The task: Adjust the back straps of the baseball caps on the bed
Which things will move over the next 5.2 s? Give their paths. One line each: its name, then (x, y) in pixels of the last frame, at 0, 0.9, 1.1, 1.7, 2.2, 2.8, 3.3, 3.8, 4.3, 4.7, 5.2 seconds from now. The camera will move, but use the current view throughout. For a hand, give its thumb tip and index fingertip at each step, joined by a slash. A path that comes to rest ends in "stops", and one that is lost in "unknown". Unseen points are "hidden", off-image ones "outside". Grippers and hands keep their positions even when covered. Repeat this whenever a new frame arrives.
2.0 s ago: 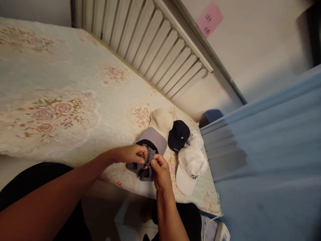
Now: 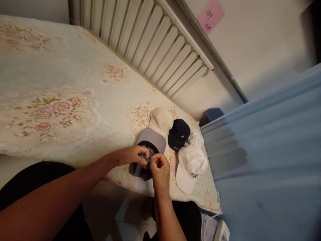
left hand: (148, 165)/(146, 161) (147, 166)/(146, 162) (147, 165)/(146, 162) (146, 164)/(147, 161) (147, 164)/(147, 161) (148, 165)/(148, 163) (148, 165)/(148, 162) (148, 161)/(149, 160) (146, 162)/(146, 159) (149, 161)/(147, 161) (141, 161)/(141, 161)
right hand: (152, 160)/(151, 159) (153, 160)/(152, 163) (153, 161)/(151, 161) (153, 162)/(151, 161) (153, 162)/(151, 163) (154, 161)/(151, 163) (154, 160)/(151, 163) (152, 165)/(152, 162) (151, 166)/(150, 160) (151, 166)/(150, 161) (153, 167)/(151, 161)

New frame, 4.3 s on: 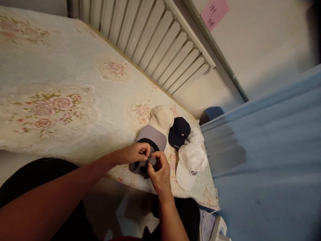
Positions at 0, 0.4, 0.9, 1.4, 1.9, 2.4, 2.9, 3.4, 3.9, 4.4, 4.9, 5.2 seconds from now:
gray baseball cap: (148, 151) (148, 151) (148, 151) (148, 152) (148, 152) (147, 153) (144, 157) (145, 161) (144, 161) (143, 164) stops
left hand: (147, 160)/(147, 156) (150, 158)/(148, 158) (142, 158)/(142, 159) (144, 162)/(146, 160) (147, 162)/(145, 164) (148, 156)/(142, 160) (144, 158)/(145, 157) (146, 153)/(146, 155) (148, 146)/(147, 156) (144, 163)/(145, 162) (142, 168)/(144, 165) (141, 167)/(143, 163)
right hand: (152, 163)/(151, 157) (152, 163)/(151, 158) (154, 165)/(152, 158) (148, 165)/(150, 151) (152, 163)/(151, 169) (151, 173)/(151, 172) (159, 167)/(158, 167) (163, 166)/(160, 167) (160, 165)/(155, 166) (147, 169)/(146, 170) (141, 174)/(141, 179) (141, 170)/(139, 181)

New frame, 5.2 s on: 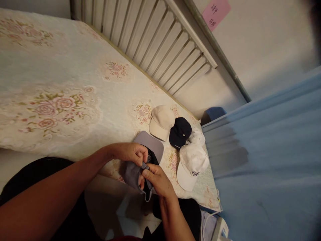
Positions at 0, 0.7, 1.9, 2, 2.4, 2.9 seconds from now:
gray baseball cap: (143, 165) (143, 166) (146, 165) (146, 165) (153, 167) (161, 181)
left hand: (142, 167)/(144, 163) (143, 166)/(145, 166) (145, 164)/(143, 165) (145, 164)/(143, 165) (144, 165)/(143, 167) (147, 158)/(141, 159)
right hand: (142, 170)/(140, 181) (147, 171)/(145, 177) (148, 169)/(148, 175) (150, 169)/(151, 175) (170, 168)/(170, 174) (180, 152)/(178, 151)

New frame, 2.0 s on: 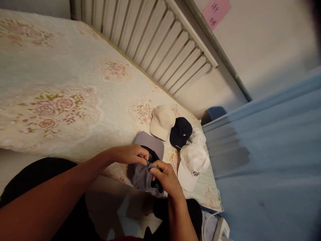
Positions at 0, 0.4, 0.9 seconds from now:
gray baseball cap: (146, 165) (153, 167) (161, 182)
left hand: (145, 165)/(143, 165) (145, 166)/(143, 167) (147, 158)/(141, 160)
right hand: (150, 169)/(151, 176) (170, 169)/(170, 174) (180, 152)/(179, 151)

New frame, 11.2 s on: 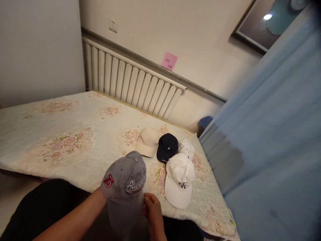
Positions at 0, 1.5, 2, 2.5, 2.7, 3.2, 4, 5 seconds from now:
gray baseball cap: (124, 189) (132, 179) (132, 179) (139, 178) (146, 173) (142, 183) (146, 177) (153, 166)
right hand: (144, 196)/(144, 195) (149, 165)/(147, 162) (152, 172)/(151, 170) (158, 172)/(158, 168) (164, 167)/(164, 165) (165, 171)/(164, 171) (158, 188)/(156, 188) (161, 183)/(160, 186)

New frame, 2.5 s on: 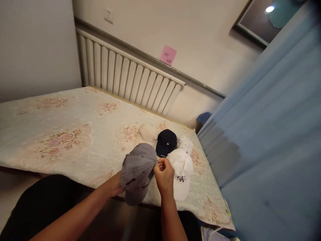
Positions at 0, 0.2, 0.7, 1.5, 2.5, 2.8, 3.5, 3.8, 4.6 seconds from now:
gray baseball cap: (138, 172) (145, 168) (141, 177) (146, 171) (152, 161) stops
left hand: (138, 167)/(144, 165) (132, 171)/(141, 169) (133, 164)/(136, 162) (139, 156)/(140, 153) (145, 155)/(143, 151) (144, 166)/(140, 155) (142, 177)/(142, 162) (141, 178)/(141, 165) (140, 178)/(140, 168)
right hand: (157, 166)/(157, 162) (163, 161)/(163, 159) (164, 165)/(163, 165) (157, 182)/(155, 182) (160, 177)/(159, 180) (160, 178)/(159, 179) (158, 182)/(161, 177) (158, 184)/(160, 178) (158, 187)/(159, 181)

